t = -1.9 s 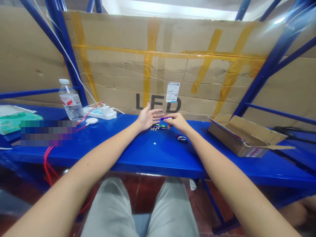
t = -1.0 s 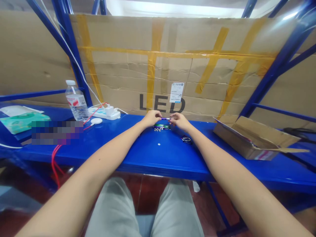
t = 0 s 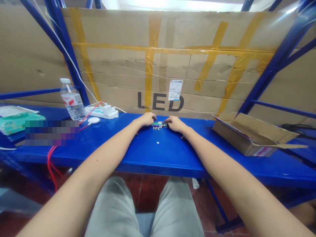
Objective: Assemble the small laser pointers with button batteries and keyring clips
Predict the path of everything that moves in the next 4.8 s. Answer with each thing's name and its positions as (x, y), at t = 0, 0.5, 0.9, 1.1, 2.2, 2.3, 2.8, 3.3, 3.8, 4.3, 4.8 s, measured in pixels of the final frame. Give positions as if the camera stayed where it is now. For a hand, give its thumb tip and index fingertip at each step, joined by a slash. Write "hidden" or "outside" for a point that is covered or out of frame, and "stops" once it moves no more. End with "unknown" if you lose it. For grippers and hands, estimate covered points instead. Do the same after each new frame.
purple laser pointer: hidden (137, 131) (137, 131) (137, 131) (137, 131) (137, 130) (145, 131) (147, 133) (152, 132) (162, 118) (167, 118)
left hand: (152, 121)/(157, 121) (152, 123)/(155, 124) (141, 125)/(144, 125) (138, 125)/(143, 126) (139, 125)/(143, 125) (137, 127)/(141, 127) (143, 127)/(147, 127) (144, 130)/(148, 129) (148, 131)/(150, 130) (158, 118)/(158, 120) (151, 127)/(156, 129)
right hand: (170, 123)/(163, 123) (172, 121)/(166, 121) (172, 121)/(166, 122) (172, 122)/(167, 122) (172, 122)/(167, 123) (172, 122)/(167, 123) (172, 122)/(167, 123) (172, 122)/(166, 123) (168, 121)/(164, 122) (163, 120)/(166, 123) (167, 119)/(168, 121)

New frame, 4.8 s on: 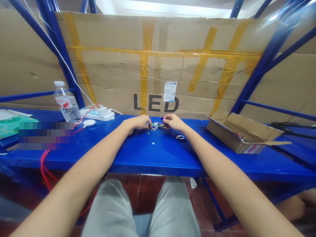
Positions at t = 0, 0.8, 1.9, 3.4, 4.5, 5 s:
purple laser pointer: (162, 119) (161, 121) (160, 123) (162, 121) (161, 124) (159, 127)
left hand: (147, 128)/(152, 130) (146, 132)/(148, 132) (144, 131)/(146, 132) (153, 116)/(157, 117) (139, 130)/(143, 130) (141, 131)/(142, 131)
right hand: (162, 120)/(163, 122) (161, 122)/(162, 123) (160, 127)/(160, 124) (163, 124)/(162, 120) (161, 128)/(159, 122) (160, 135)/(157, 132)

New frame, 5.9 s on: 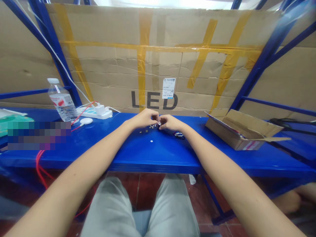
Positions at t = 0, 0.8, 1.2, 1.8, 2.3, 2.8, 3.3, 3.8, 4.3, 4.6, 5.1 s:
purple laser pointer: (159, 122) (159, 123) (159, 123) (158, 122) (158, 123) (158, 123) (159, 122) (158, 124) (157, 121) (157, 131) (157, 128)
button battery: (147, 131) (147, 131) (147, 131) (147, 131) (147, 131) (148, 132) (159, 119) hidden hidden hidden hidden
button battery: (140, 132) (140, 132) (141, 132) (156, 118) hidden hidden hidden hidden hidden hidden hidden
left hand: (157, 122)/(158, 123) (150, 123)/(153, 124) (138, 133)/(141, 132) (155, 121)/(157, 121) (156, 119)/(159, 120) (146, 133)/(147, 132) (158, 121)/(161, 120) (159, 122)/(162, 119) (159, 124)/(160, 116) (158, 125)/(155, 124) (158, 132)/(155, 131)
right hand: (160, 129)/(159, 124) (160, 129)/(160, 125) (160, 129)/(159, 125) (160, 129)/(159, 124) (159, 129)/(158, 124) (159, 129)/(159, 123) (158, 129)/(156, 125) (157, 126)/(159, 122) (157, 122)/(160, 122) (159, 121)/(162, 121) (161, 124)/(164, 123)

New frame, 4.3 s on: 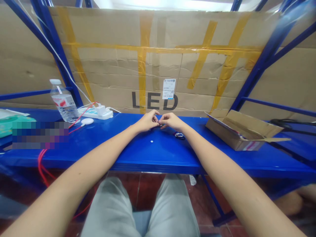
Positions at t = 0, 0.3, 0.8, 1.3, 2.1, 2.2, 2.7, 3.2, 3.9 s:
purple laser pointer: (157, 122) (157, 131) (157, 128) (157, 123) (153, 121) (153, 121) (154, 121) (155, 121) (158, 120)
laser pointer end cap: hidden hidden hidden hidden (158, 127) (158, 127) (158, 119) (159, 117) (160, 117)
left hand: (159, 124)/(160, 116) (158, 125)/(155, 125) (158, 133)/(155, 132) (156, 125)/(157, 123) (151, 122)/(154, 120) (151, 123)/(154, 121) (152, 124)/(156, 123) (154, 124)/(156, 122) (157, 124)/(158, 122)
right hand: (158, 122)/(161, 123) (160, 121)/(162, 121) (162, 124)/(164, 123) (162, 126)/(161, 124) (158, 128)/(157, 129) (159, 127)/(158, 128) (159, 121)/(157, 121) (159, 119)/(157, 116) (159, 115)/(160, 116)

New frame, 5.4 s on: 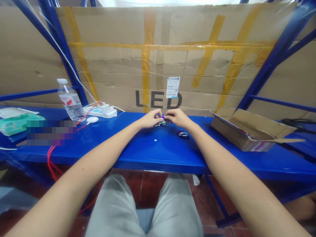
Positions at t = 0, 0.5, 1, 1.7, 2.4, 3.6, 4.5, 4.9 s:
metal keyring clip: hidden hidden hidden hidden hidden (182, 134) (181, 131) (173, 127)
left hand: (164, 119)/(161, 118) (162, 115)/(158, 120) (164, 119)/(163, 120) (165, 120)/(165, 121) (166, 121)/(166, 122) (167, 119)/(167, 121) (164, 117)/(165, 115) (162, 116)/(164, 115)
right hand: (165, 118)/(165, 120) (166, 118)/(167, 121) (164, 120)/(169, 122) (168, 122)/(170, 123) (169, 122)/(171, 123) (170, 120)/(171, 120) (180, 132)/(182, 129) (172, 126)/(174, 124)

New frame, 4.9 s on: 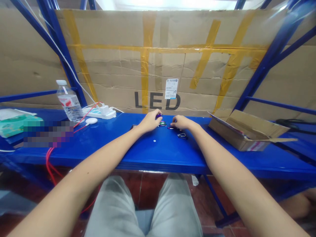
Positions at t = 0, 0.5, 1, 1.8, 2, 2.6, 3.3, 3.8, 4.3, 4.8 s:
purple laser pointer: (159, 115) (159, 115) (158, 116) (157, 120) (157, 121) (156, 120) (159, 115) (160, 117) (158, 119) (158, 119)
metal keyring clip: (172, 128) (172, 129) (173, 130) (161, 124) (161, 124) (162, 122) (163, 121) (164, 124) hidden hidden
left hand: (161, 117)/(162, 116) (160, 118)/(162, 116) (160, 118)/(162, 116) (156, 123)/(158, 122) (156, 125)/(158, 124) (156, 123)/(159, 122) (157, 116)/(161, 106) (149, 97)/(159, 105) (147, 98)/(159, 106) (143, 98)/(157, 105)
right hand: (171, 127)/(173, 125) (175, 127)/(170, 130) (174, 131)/(173, 131) (164, 125)/(162, 126) (164, 126)/(162, 127) (164, 122)/(163, 120) (160, 118)/(163, 118) (160, 117)/(162, 118) (158, 118)/(165, 121) (159, 118)/(166, 122)

